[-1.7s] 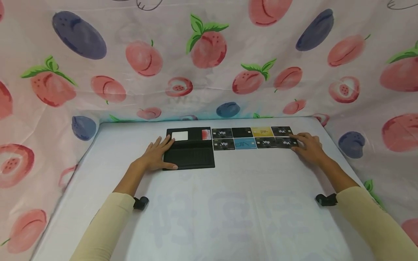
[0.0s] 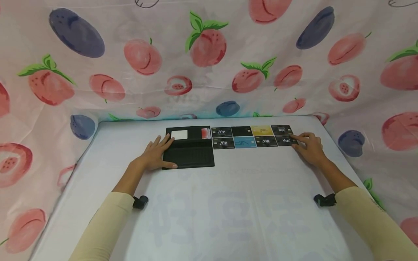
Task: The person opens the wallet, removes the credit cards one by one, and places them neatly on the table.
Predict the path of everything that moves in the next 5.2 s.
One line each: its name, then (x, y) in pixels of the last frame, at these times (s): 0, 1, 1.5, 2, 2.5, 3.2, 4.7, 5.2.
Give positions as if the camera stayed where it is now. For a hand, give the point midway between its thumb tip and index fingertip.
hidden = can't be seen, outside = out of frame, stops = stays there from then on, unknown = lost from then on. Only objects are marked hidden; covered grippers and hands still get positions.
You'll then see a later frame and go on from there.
right hand: (293, 140) (293, 139) (288, 137) (270, 135) (246, 134) (223, 133) (208, 132) (210, 132)

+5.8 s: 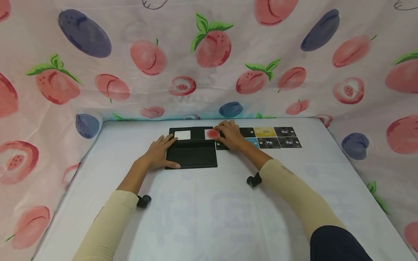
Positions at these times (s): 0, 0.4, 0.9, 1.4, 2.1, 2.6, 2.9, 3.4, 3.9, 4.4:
red and white card: (212, 134) (216, 134) (219, 138) (222, 144) (226, 150) (227, 155) stops
right hand: (215, 133) (221, 133) (225, 137) (229, 142) (233, 149) (234, 154) (234, 156) (234, 157) (231, 148) (221, 138)

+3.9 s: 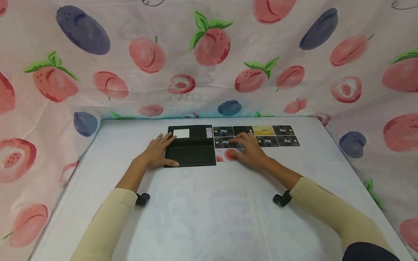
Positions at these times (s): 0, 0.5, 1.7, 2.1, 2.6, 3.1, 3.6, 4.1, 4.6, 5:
pale lilac card: (209, 133) (209, 133) (209, 133) (210, 133) (210, 133) (213, 133) (220, 134) (229, 140) (237, 146) (243, 150)
right hand: (230, 147) (219, 137) (209, 132) (210, 132) (210, 131) (216, 132) (226, 133) (234, 139) (243, 145) (249, 150)

